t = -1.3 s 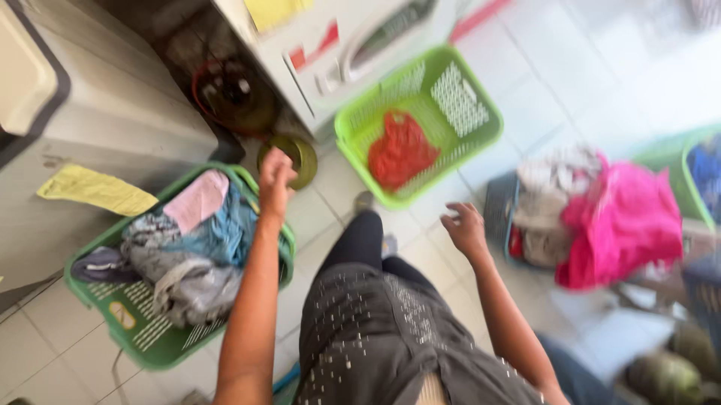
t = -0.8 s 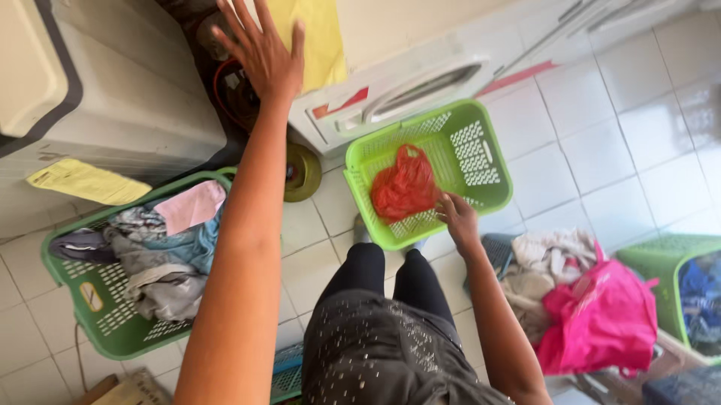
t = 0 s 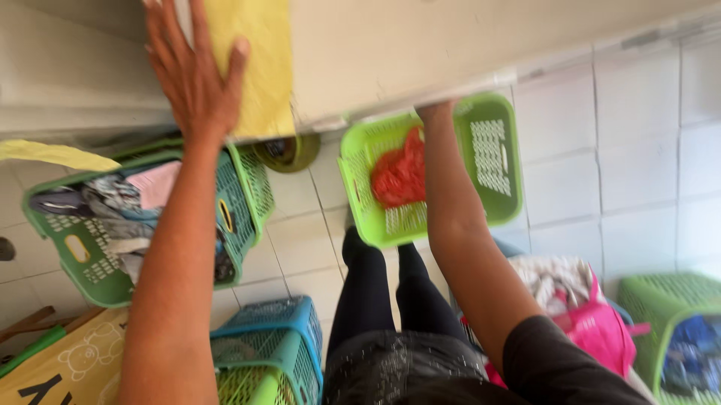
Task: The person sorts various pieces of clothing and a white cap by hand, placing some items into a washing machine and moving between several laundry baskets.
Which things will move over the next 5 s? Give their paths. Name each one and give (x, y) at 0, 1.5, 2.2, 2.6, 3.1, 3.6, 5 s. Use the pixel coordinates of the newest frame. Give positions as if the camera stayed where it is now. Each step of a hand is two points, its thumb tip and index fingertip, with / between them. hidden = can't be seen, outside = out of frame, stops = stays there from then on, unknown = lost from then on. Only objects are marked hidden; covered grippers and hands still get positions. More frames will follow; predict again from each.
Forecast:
left hand: (249, 43)/outside (241, 41)/outside (197, 68)/(161, 28) (315, 243)/(301, 218) (356, 302)/(346, 294) (373, 294)/(374, 282) (428, 296)/(413, 285)
right hand: (464, 74)/(439, 76) (393, 103)/(377, 99) (429, 330)/(422, 320) (457, 333)/(448, 314) (480, 377)/(469, 359) outside (485, 337)/(473, 320)

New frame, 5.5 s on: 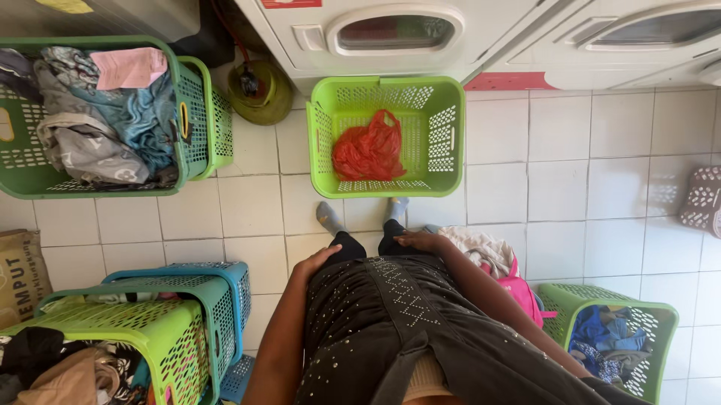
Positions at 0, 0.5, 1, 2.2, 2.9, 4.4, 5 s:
left hand: (345, 244)/(327, 243) (300, 256)/(303, 261) (280, 260)/(293, 267) (113, 236)/(106, 230) (41, 259)/(55, 261) outside outside
right hand: (391, 243)/(384, 237) (354, 225)/(356, 230) (327, 208)/(343, 205) (145, 181)/(159, 192) outside/(35, 200) outside outside

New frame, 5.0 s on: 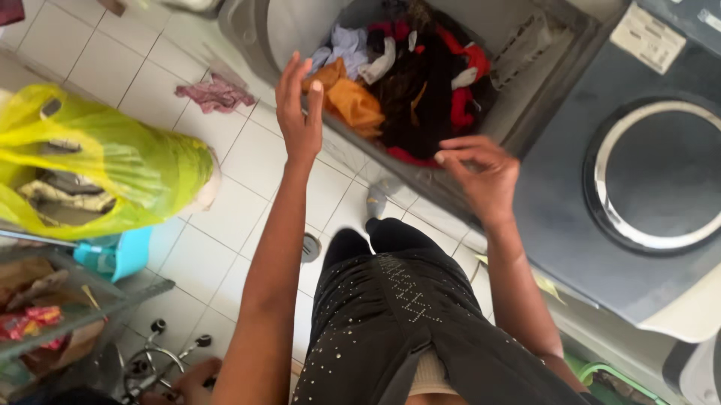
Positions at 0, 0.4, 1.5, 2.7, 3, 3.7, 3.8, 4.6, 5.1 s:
left hand: (317, 84)/(309, 61) (341, 47)/(331, 30) (350, 46)/(345, 30) (358, 50)/(362, 31) (354, 48)/(356, 29) (350, 47)/(352, 29) (350, 47)/(352, 29) (351, 45)/(353, 29) (410, 51)/(415, 41)
right hand: (441, 156)/(441, 154) (466, 97)/(479, 86) (458, 110)/(468, 104) (382, 137)/(395, 134) (374, 142)/(388, 139) (374, 139)/(386, 139) (373, 138)/(385, 138) (374, 140)/(387, 139) (431, 134)/(446, 125)

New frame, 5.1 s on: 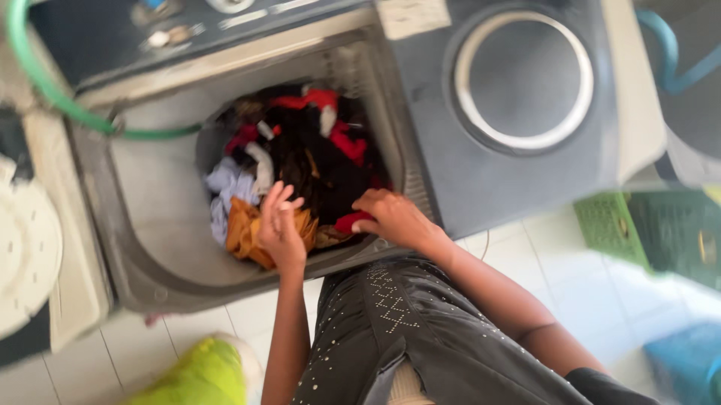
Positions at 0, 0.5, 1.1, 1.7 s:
left hand: (277, 204)/(272, 187) (370, 233)/(374, 228) (553, 240)/(559, 206) (681, 196)/(667, 164)
right hand: (355, 234)/(356, 211) (422, 262)/(427, 240) (521, 330)/(529, 321) (662, 321)/(665, 313)

